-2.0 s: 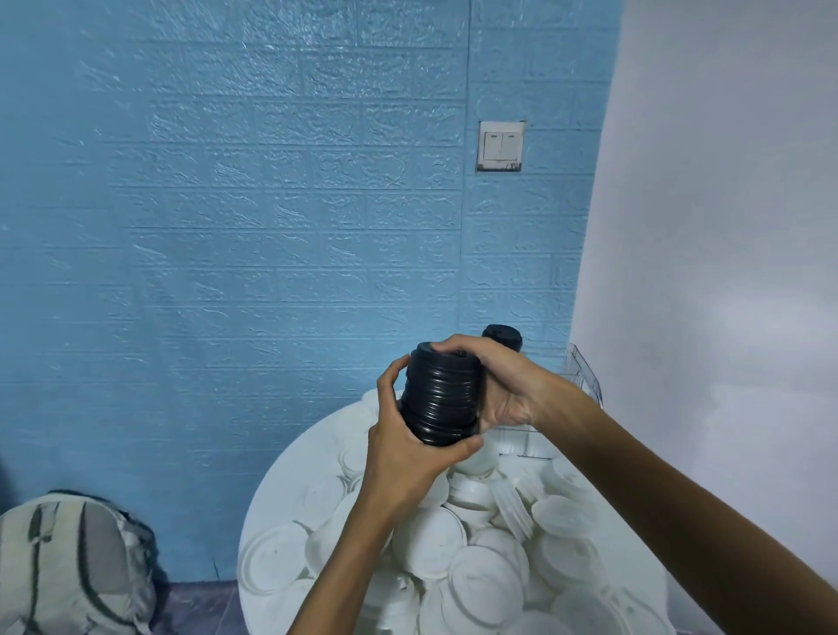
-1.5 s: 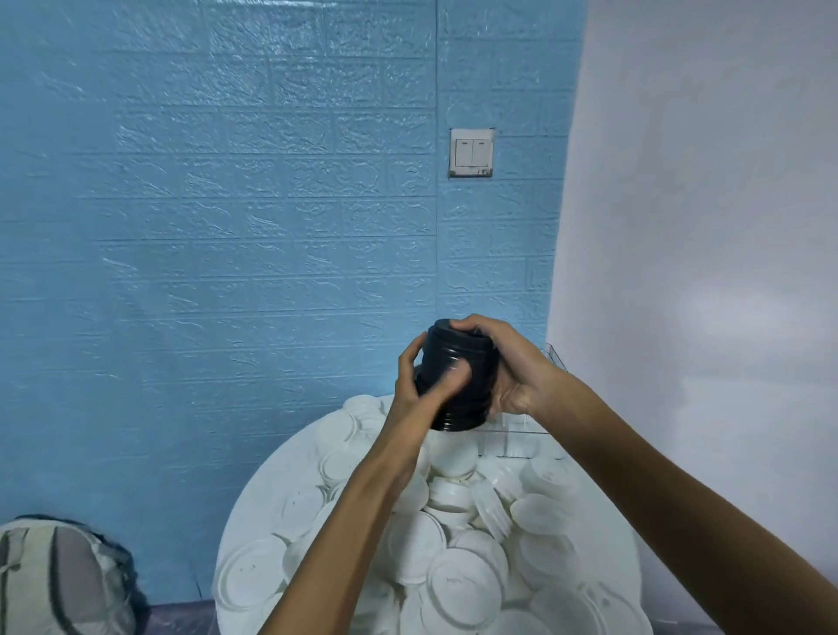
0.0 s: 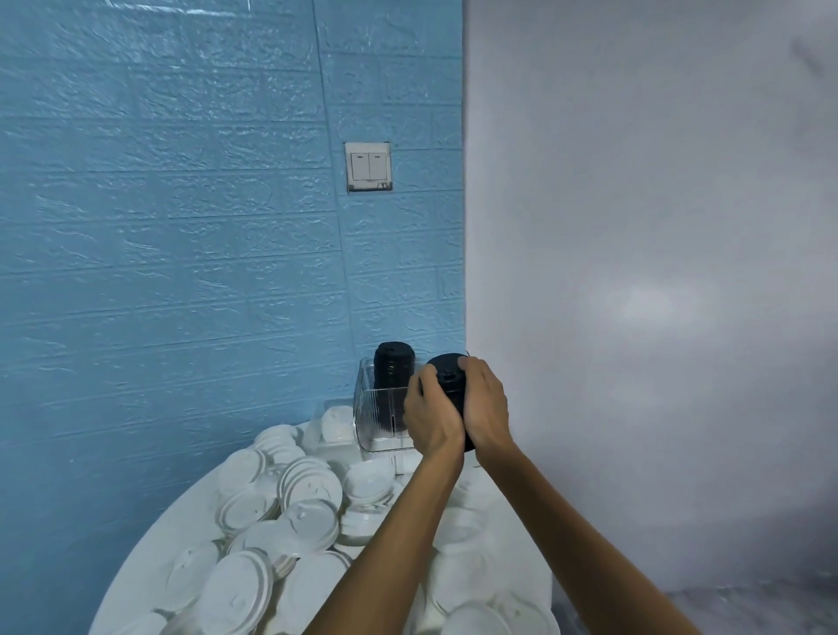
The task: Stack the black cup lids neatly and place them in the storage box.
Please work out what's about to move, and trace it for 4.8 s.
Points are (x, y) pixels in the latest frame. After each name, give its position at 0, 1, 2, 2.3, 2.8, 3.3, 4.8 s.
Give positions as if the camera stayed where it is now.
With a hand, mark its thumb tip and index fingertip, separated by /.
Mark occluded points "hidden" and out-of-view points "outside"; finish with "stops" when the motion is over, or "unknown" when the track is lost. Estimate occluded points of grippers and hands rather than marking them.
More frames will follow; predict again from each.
short stack of black cup lids: (449, 386) (450, 332) (444, 356) (447, 356) (447, 356) (448, 355) (438, 344)
left hand: (424, 369)/(447, 376) (438, 302)/(449, 312) (430, 328)/(440, 343) (428, 327)/(440, 346) (425, 330)/(444, 345) (424, 329)/(445, 341) (426, 328)/(422, 343)
right hand: (462, 361)/(446, 372) (454, 301)/(447, 306) (451, 326)/(440, 336) (444, 326)/(431, 348) (443, 328)/(441, 352) (445, 328)/(445, 348) (451, 324)/(444, 335)

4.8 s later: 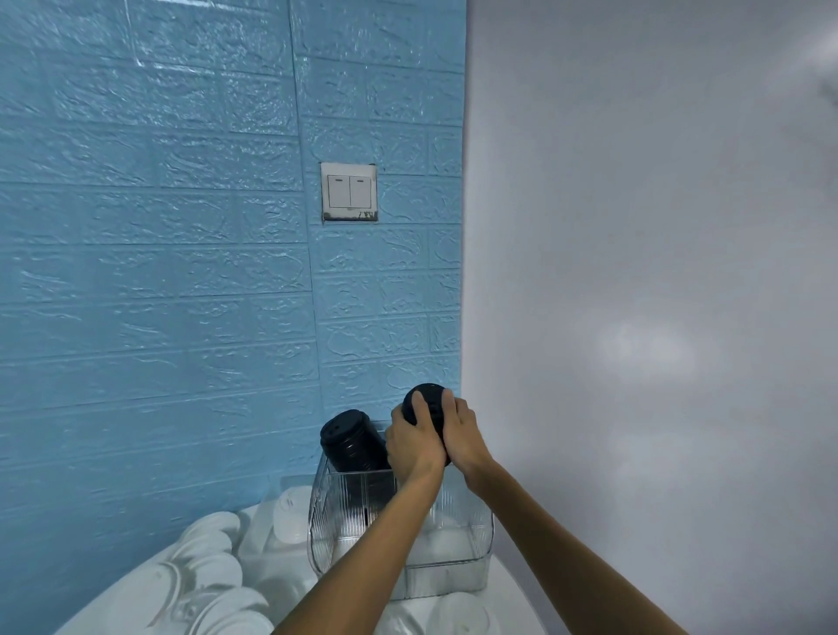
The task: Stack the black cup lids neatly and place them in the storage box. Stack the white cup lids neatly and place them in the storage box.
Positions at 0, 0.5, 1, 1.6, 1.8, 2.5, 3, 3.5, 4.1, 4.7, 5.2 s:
short stack of black cup lids: (427, 412) (434, 414) (434, 425) (440, 457) (441, 463) (444, 476) (445, 485) (444, 491) (441, 491) (429, 484) (429, 484)
left hand: (412, 394)/(407, 409) (421, 399)/(415, 417) (422, 402)/(413, 400) (428, 412)/(419, 419) (427, 414)/(418, 421) (436, 437)/(416, 431) (442, 450)/(418, 426) (431, 458)/(422, 429) (425, 428)/(429, 424) (388, 389)/(386, 366) outside
right hand: (445, 388)/(435, 399) (447, 398)/(444, 406) (441, 407)/(439, 407) (432, 416)/(435, 413) (429, 418)/(434, 420) (425, 425)/(432, 434) (428, 431)/(428, 440) (434, 437)/(432, 427) (431, 421)/(432, 407) (416, 413)/(418, 382) outside

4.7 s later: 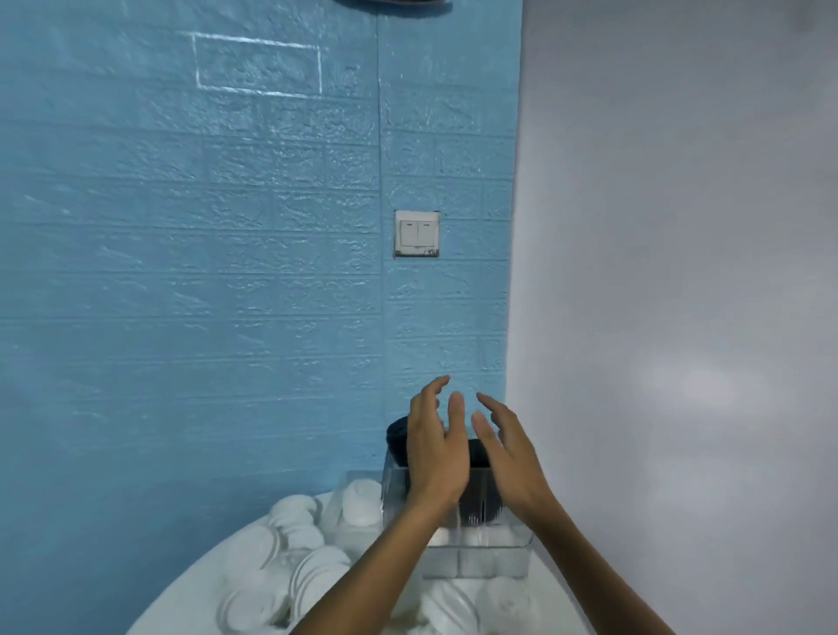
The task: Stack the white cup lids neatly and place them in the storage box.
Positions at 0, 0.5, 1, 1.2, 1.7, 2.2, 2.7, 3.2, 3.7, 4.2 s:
left hand: (455, 394)/(453, 377) outside/(159, 602) outside outside outside outside outside outside outside outside
right hand: (478, 414)/(477, 391) outside/(450, 604) outside outside outside outside outside outside outside outside

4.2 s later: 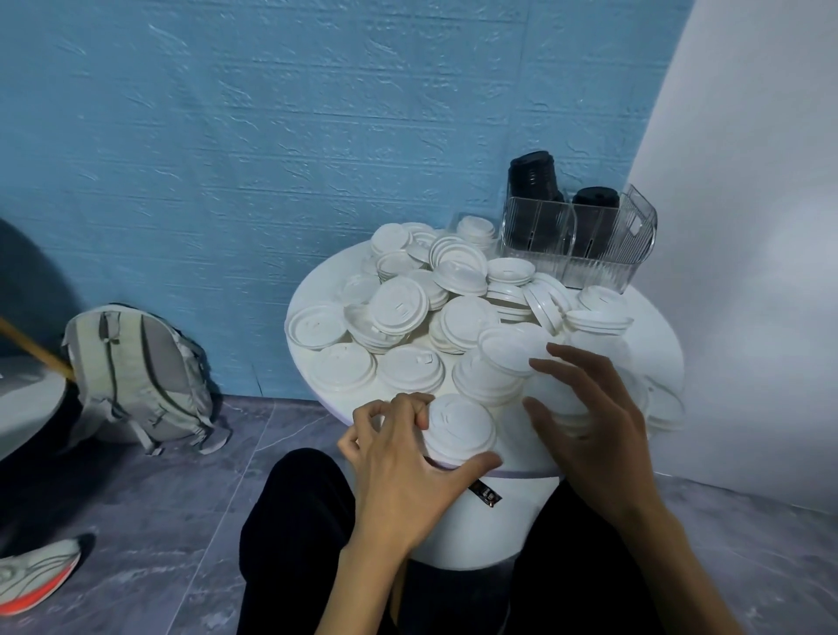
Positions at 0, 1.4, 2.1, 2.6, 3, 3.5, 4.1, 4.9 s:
white cup lid stack: (458, 428) (433, 445) (448, 433) (436, 439) (442, 441) (447, 436) stops
white cup lid: (513, 347) (447, 424) (449, 420) hidden hidden hidden hidden hidden
white cup lid: hidden (539, 376) (537, 372) (452, 413) (446, 426) stops
white cup lid: hidden hidden hidden (556, 404) (556, 404) (556, 404) (556, 404) (538, 422)
left hand: (502, 464)/(433, 427) (466, 448)/(440, 403) (474, 459)/(443, 406) (466, 473)/(434, 388) (446, 465)/(441, 395) (460, 465)/(444, 396) (485, 464)/(461, 413) (487, 464)/(461, 413)
right hand: (531, 406)/(535, 366) (443, 415)/(431, 406) (499, 401)/(517, 329) (419, 464)/(466, 386) (420, 457)/(444, 417) (436, 452)/(455, 431) (509, 426)/(523, 397) (498, 470)/(524, 451)

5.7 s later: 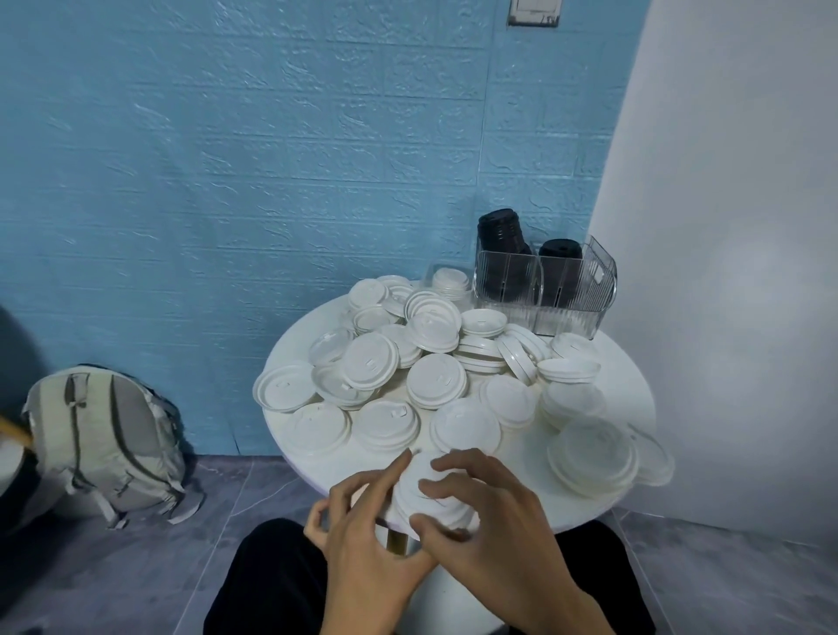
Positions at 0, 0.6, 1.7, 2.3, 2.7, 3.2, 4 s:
white cup lid stack: (427, 504) (418, 508) (442, 482) (433, 486) (431, 490) (439, 483) (439, 481)
white cup lid: (509, 398) (509, 398) (466, 402) (446, 467) (437, 480) (440, 473) (439, 471)
white cup lid: (465, 427) (465, 427) (465, 427) (465, 427) (465, 427) (472, 422) (467, 405)
left hand: (443, 539)/(422, 453) (447, 524)/(436, 466) (469, 507)/(436, 458) (458, 506)/(426, 434) (461, 497)/(437, 443) (470, 507)/(434, 445) (473, 509)/(420, 433)
right hand: (415, 528)/(420, 496) (418, 518)/(419, 506) (448, 420)/(465, 376) (422, 498)/(437, 462) (433, 472)/(428, 489) (485, 445)/(461, 392) (461, 433)/(464, 362)

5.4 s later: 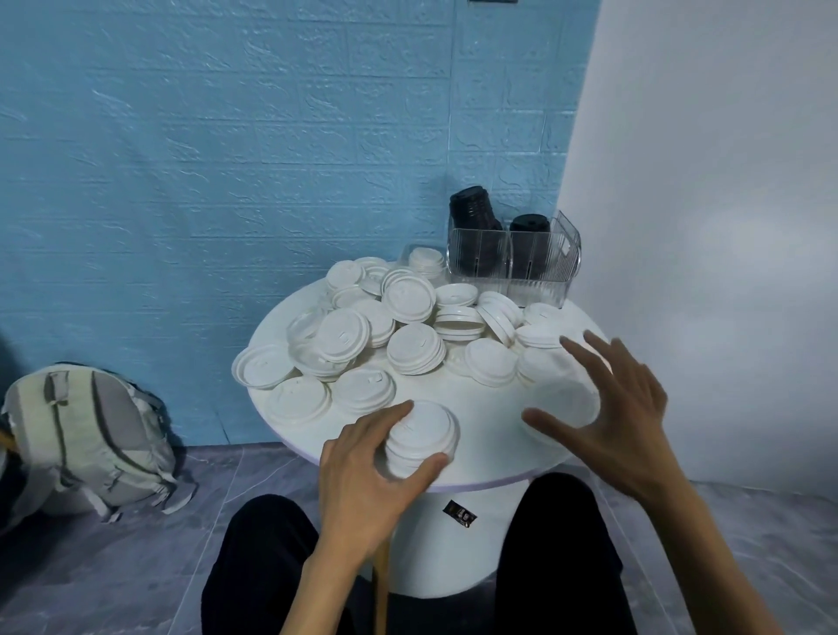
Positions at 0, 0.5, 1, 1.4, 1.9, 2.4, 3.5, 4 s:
white cup lid: (560, 408) (497, 415) (486, 400) (424, 418) (418, 418) (421, 422) hidden hidden
white cup lid: hidden hidden (478, 424) (480, 423) (482, 421) (485, 419) (419, 420) (423, 420)
left hand: (446, 461)/(415, 406) (446, 460)/(416, 406) (450, 459)/(417, 405) (444, 458)/(392, 383) (438, 450)/(413, 394) (442, 454)/(420, 411) (456, 457)/(409, 392) (452, 445)/(429, 387)
right hand: (531, 413)/(562, 343) (486, 440)/(486, 389) (504, 417)/(486, 371) (431, 435)/(405, 395) (421, 437)/(397, 411) (473, 448)/(466, 391) (414, 401)/(411, 399) (425, 392)/(417, 414)

